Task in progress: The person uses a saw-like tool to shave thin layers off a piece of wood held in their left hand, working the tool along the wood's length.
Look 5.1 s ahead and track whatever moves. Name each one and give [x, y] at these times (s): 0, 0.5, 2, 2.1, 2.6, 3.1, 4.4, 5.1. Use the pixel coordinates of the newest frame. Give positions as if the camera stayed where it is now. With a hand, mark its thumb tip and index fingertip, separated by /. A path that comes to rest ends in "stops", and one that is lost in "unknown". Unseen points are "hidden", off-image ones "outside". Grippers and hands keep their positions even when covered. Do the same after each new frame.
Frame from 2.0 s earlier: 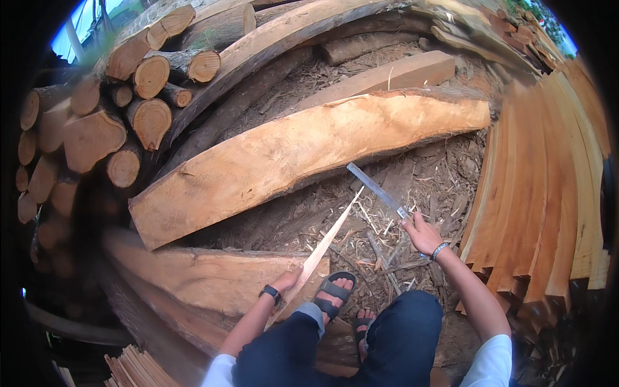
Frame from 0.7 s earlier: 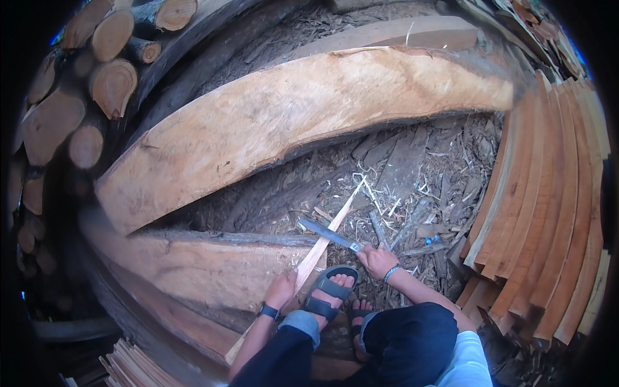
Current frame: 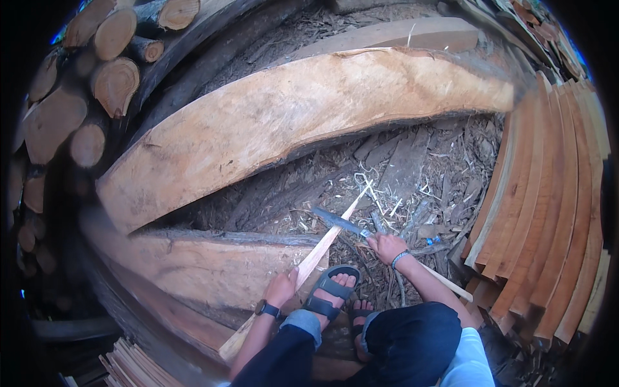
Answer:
long-handled saw-like blade: [356, 230] [343, 246] [338, 250] [338, 255] [349, 238] [358, 224] [343, 245] [371, 214]
right hand: [366, 242]/[377, 245] [362, 246]/[374, 248] [350, 259]/[366, 260] [351, 260]/[366, 260] [357, 252]/[372, 257] [362, 245]/[376, 251] [360, 247]/[375, 253] [369, 233]/[381, 242]

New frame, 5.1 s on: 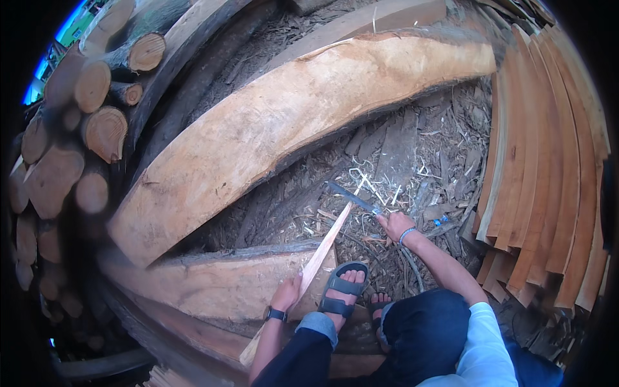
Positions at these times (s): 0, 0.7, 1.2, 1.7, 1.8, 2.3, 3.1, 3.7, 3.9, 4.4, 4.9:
long-handled saw-like blade: [368, 207] [355, 229] [366, 205] [345, 247] [354, 222] [345, 246] [360, 217] [349, 235] [352, 229] [339, 255] [345, 247]
right hand: [369, 226]/[384, 232] [367, 231]/[382, 235] [372, 217]/[387, 225] [360, 245]/[377, 248] [357, 248]/[373, 250] [360, 246]/[373, 246] [370, 228]/[385, 236] [360, 243]/[377, 247] [360, 242]/[377, 248] [356, 255]/[373, 258] [359, 251]/[374, 253]

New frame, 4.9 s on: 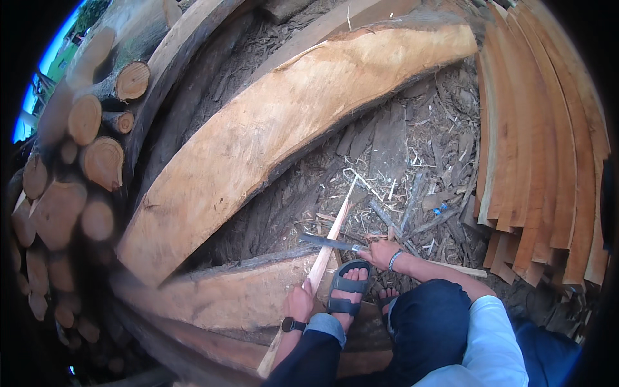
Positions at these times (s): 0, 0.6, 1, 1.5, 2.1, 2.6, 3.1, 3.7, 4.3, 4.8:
long-handled saw-like blade: [347, 246] [344, 257] [350, 240] [347, 248] [352, 234] [348, 232] [352, 236] [357, 226] [363, 207] [345, 251]
right hand: [361, 248]/[376, 249] [359, 256]/[377, 257] [362, 249]/[380, 251] [362, 247]/[379, 248] [366, 237]/[381, 240] [364, 239]/[379, 243] [367, 236]/[384, 237] [371, 227]/[387, 231] [371, 217]/[387, 224] [361, 249]/[379, 250]

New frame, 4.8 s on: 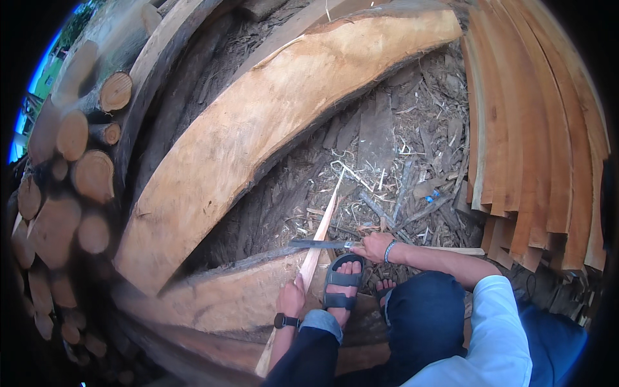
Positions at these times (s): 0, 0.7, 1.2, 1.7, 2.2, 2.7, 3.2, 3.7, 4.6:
long-handled saw-like blade: [339, 245] [338, 248] [338, 245] [338, 230] [344, 222] [338, 246] [339, 223] [344, 213] [336, 223]
left hand: [299, 277]/[295, 289] [300, 276]/[297, 289] [306, 277]/[301, 287] [323, 288]/[311, 288] [320, 286]/[308, 288] [318, 287]/[307, 287] [321, 287]/[308, 288] stops
right hand: [354, 242]/[373, 242] [352, 247]/[372, 246] [352, 245]/[370, 243] [349, 243]/[365, 240] [354, 233]/[374, 235] [353, 242]/[371, 240] [352, 226]/[371, 222] [353, 224]/[374, 222] [350, 222]/[371, 221]

